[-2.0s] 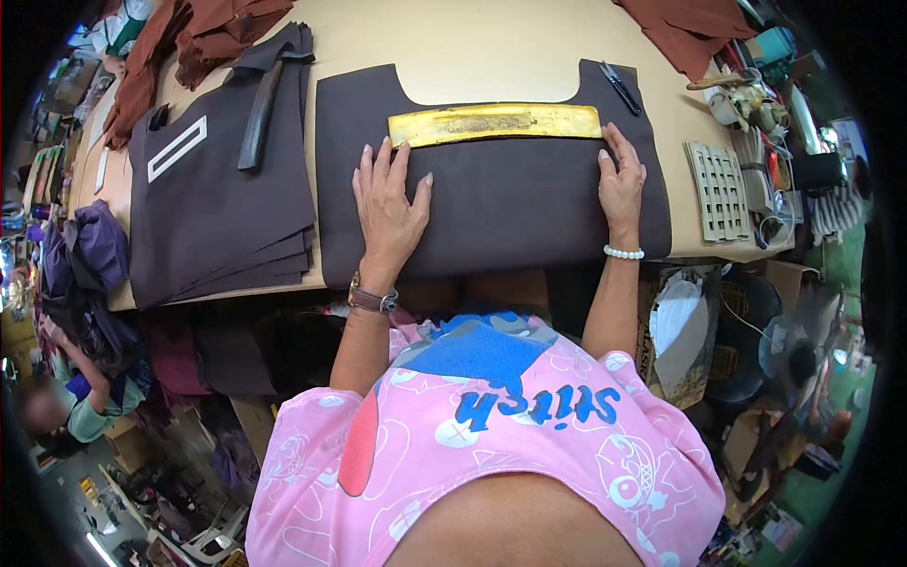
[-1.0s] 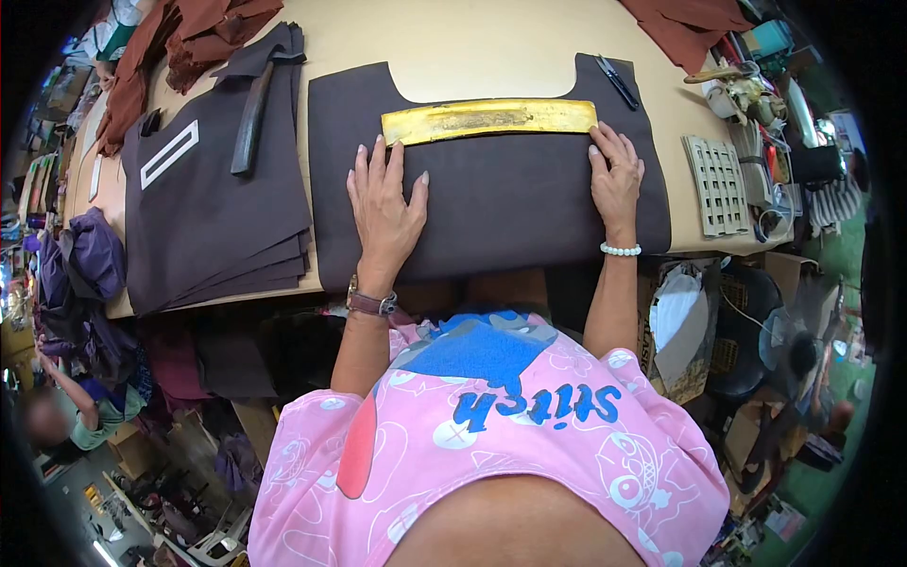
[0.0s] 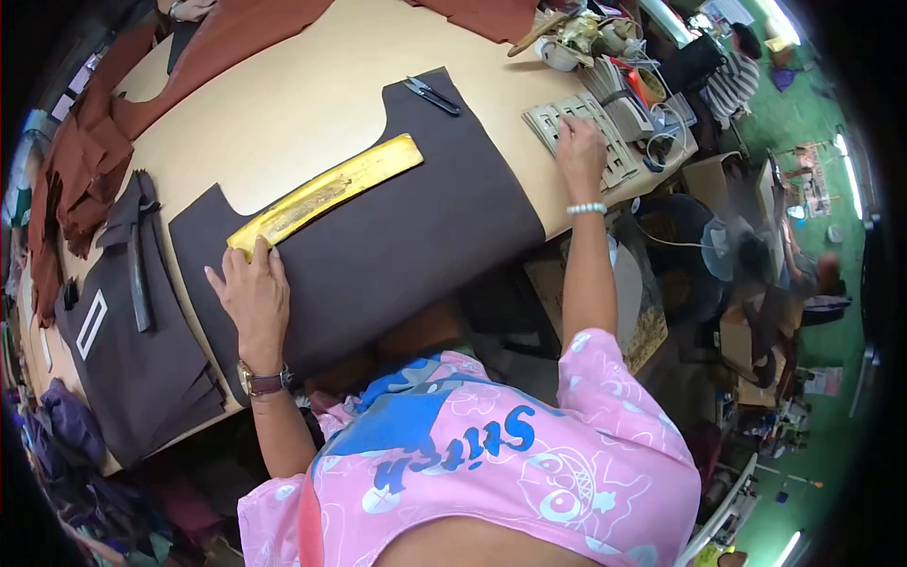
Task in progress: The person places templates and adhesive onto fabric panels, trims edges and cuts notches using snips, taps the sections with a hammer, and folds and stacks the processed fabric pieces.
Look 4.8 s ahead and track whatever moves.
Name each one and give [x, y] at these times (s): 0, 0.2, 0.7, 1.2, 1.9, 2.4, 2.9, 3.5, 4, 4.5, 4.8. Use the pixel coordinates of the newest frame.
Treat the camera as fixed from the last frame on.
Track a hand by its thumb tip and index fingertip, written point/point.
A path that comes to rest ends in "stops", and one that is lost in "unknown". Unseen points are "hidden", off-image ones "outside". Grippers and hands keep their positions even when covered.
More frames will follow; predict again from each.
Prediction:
white rectangular slotted frame: hidden hidden hidden hidden [580, 146] [603, 153] [601, 184] [415, 241] [357, 265] [366, 230] [355, 224]
left hand: [270, 254]/[258, 238] [272, 255]/[258, 239] [272, 253]/[258, 238] [274, 255]/[258, 239] [272, 247]/[257, 237] [577, 158]/[566, 117] [523, 75]/[514, 67] [343, 267]/[352, 243] [288, 308]/[295, 296] [236, 275]/[234, 240] [260, 256]/[249, 216]
right hand: [561, 124]/[564, 122] [543, 112]/[554, 109] [558, 101]/[555, 115] [589, 193]/[601, 191] [595, 178]/[593, 178] [623, 186]/[634, 184] [623, 197]/[621, 186] [480, 228]/[466, 208] [397, 231]/[404, 203] [391, 204]/[404, 174] [379, 194]/[392, 164]

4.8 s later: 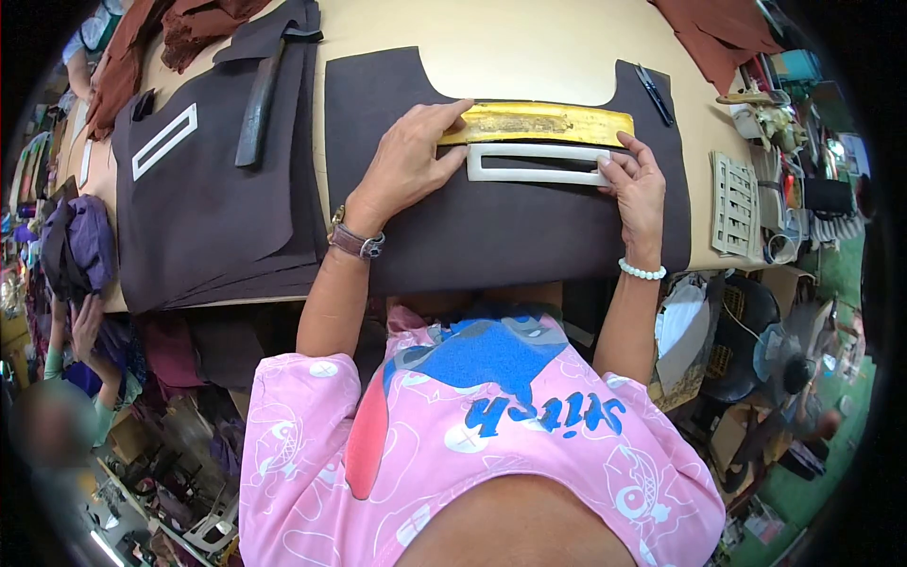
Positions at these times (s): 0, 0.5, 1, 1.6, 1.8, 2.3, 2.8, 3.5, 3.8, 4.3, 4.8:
yellow template strip: [527, 122] [527, 122] [527, 122] [527, 122] [527, 122] [527, 122] [527, 122] [527, 122] [527, 122] [567, 107] [697, 139]
black thread snips: [655, 95] [655, 95] [655, 95] [655, 95] [655, 95] [655, 95] [655, 95] [664, 102] [676, 109] [713, 132] [713, 132]
left hand: [460, 147]/[469, 100] [463, 161]/[468, 101] [470, 162]/[474, 103] [474, 173]/[481, 157] [461, 189]/[481, 164] [451, 190]/[482, 164] [445, 188]/[481, 165] [434, 190]/[422, 148] [432, 186]/[389, 144] [429, 186]/[390, 142] [382, 168]/[357, 142]
right hand: [601, 157]/[615, 136] [597, 155]/[612, 136] [605, 160]/[623, 142] [599, 162]/[600, 155] [598, 167]/[597, 163] [527, 181]/[518, 146] [589, 178]/[595, 143] [663, 139]/[668, 123] [675, 126]/[672, 111] [619, 158]/[636, 144] [661, 139]/[679, 140]

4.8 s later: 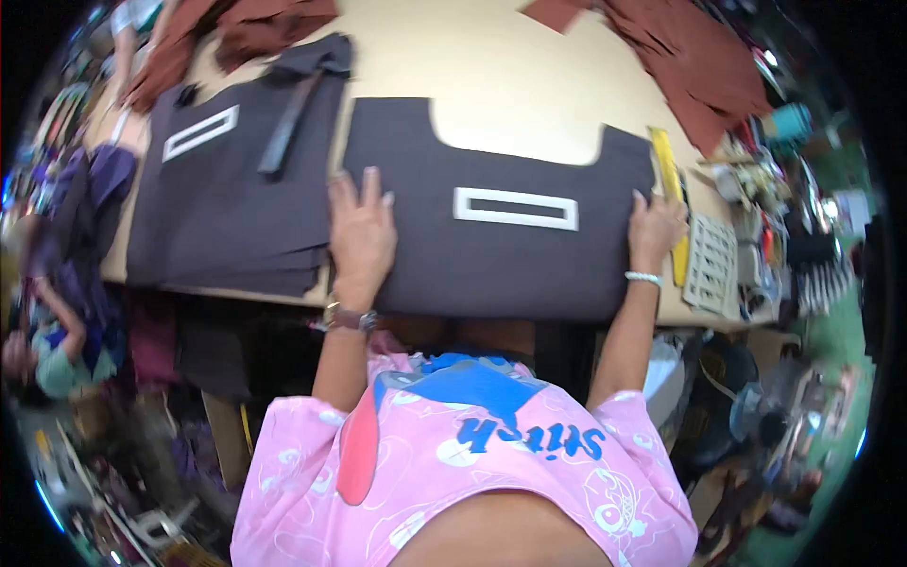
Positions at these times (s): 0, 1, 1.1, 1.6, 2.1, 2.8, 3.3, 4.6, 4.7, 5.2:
white rectangular slotted frame: [516, 208] [180, 134] [194, 141] stops
dark fabric panel with cutout: [496, 238] [214, 177] [226, 186] [229, 194] stops
dark hammer: [292, 118] hidden hidden [321, 68] [376, 92] [290, 119] stops
left hand: [384, 198]/[367, 172] [117, 170]/[111, 144] [132, 173]/[124, 147] [239, 106]/[214, 100] [250, 110]/[217, 103] [251, 110]/[218, 101] [145, 306]/[134, 306] [221, 350]/[218, 347] [213, 351]/[209, 349] [156, 352]/[162, 355]
right hand: [638, 198]/[656, 200] [298, 64]/[329, 27] [303, 77]/[334, 42] [327, 79]/[324, 85] [350, 73]/[375, 61] [269, 115]/[298, 81] [319, 311]/[289, 273] [315, 304]/[292, 270] [315, 304]/[292, 270] [314, 311]/[291, 272]

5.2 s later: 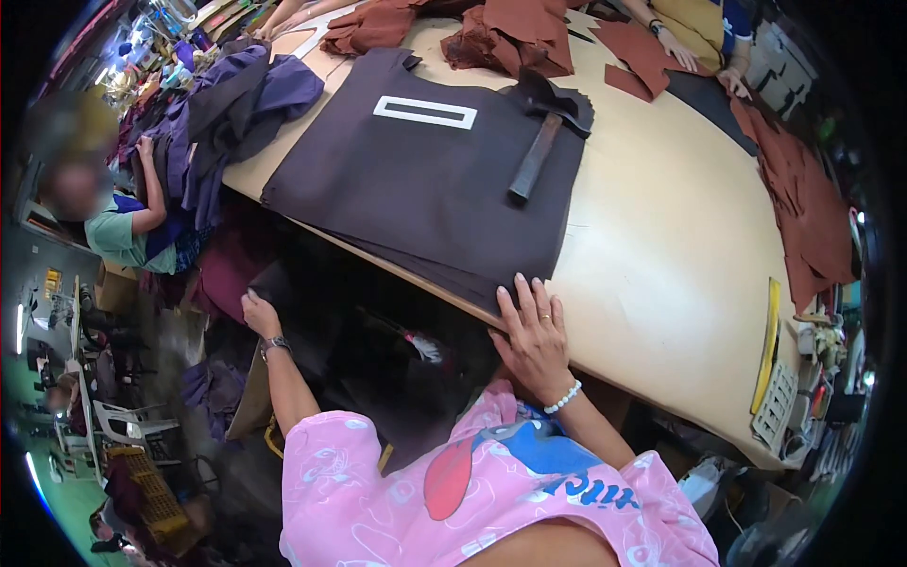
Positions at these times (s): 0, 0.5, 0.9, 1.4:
dark fabric panel: [291, 305] [493, 372] [648, 304] [774, 199]
left hand: [251, 285]/[253, 291] [612, 331]/[611, 323] [692, 223]/[700, 217] [693, 147]/[717, 144]
right hand: [497, 334]/[502, 289] [605, 345]/[639, 274] [740, 285]/[734, 269] [823, 306]/[828, 275]

